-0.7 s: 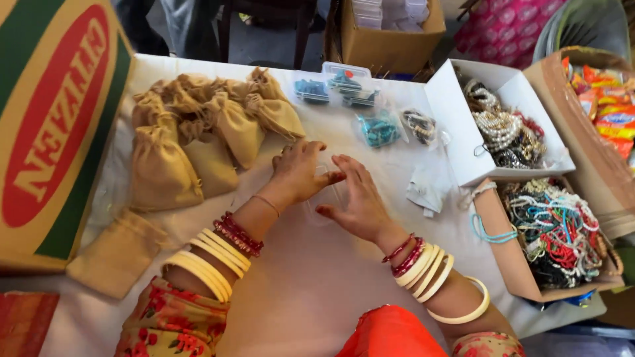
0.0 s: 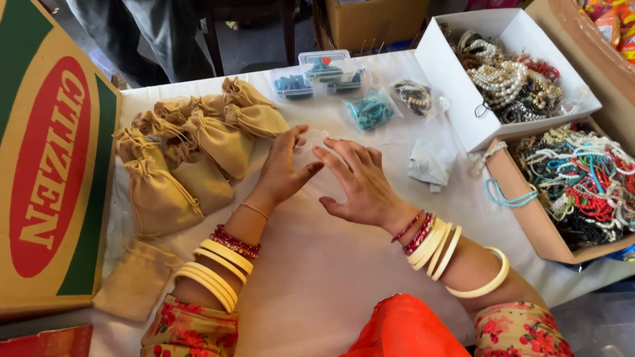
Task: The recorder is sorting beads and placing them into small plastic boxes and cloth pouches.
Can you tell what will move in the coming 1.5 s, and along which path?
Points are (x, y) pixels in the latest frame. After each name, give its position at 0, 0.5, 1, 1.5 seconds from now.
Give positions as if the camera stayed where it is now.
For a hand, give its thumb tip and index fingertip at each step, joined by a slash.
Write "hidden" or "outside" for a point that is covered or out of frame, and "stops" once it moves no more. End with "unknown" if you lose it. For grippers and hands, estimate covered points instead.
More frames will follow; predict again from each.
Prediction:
small clear hinged plastic box: (314, 159) (326, 179) (332, 178) (321, 184)
small crumpled white packets: (430, 165) (415, 151) (398, 135) (343, 194)
left hand: (320, 164)/(304, 128) (303, 185)/(301, 172) (306, 201)/(300, 190) (300, 180)/(300, 175)
right hand: (324, 202)/(317, 151) (379, 139)/(380, 119) (395, 147)/(390, 132) (345, 200)/(334, 190)

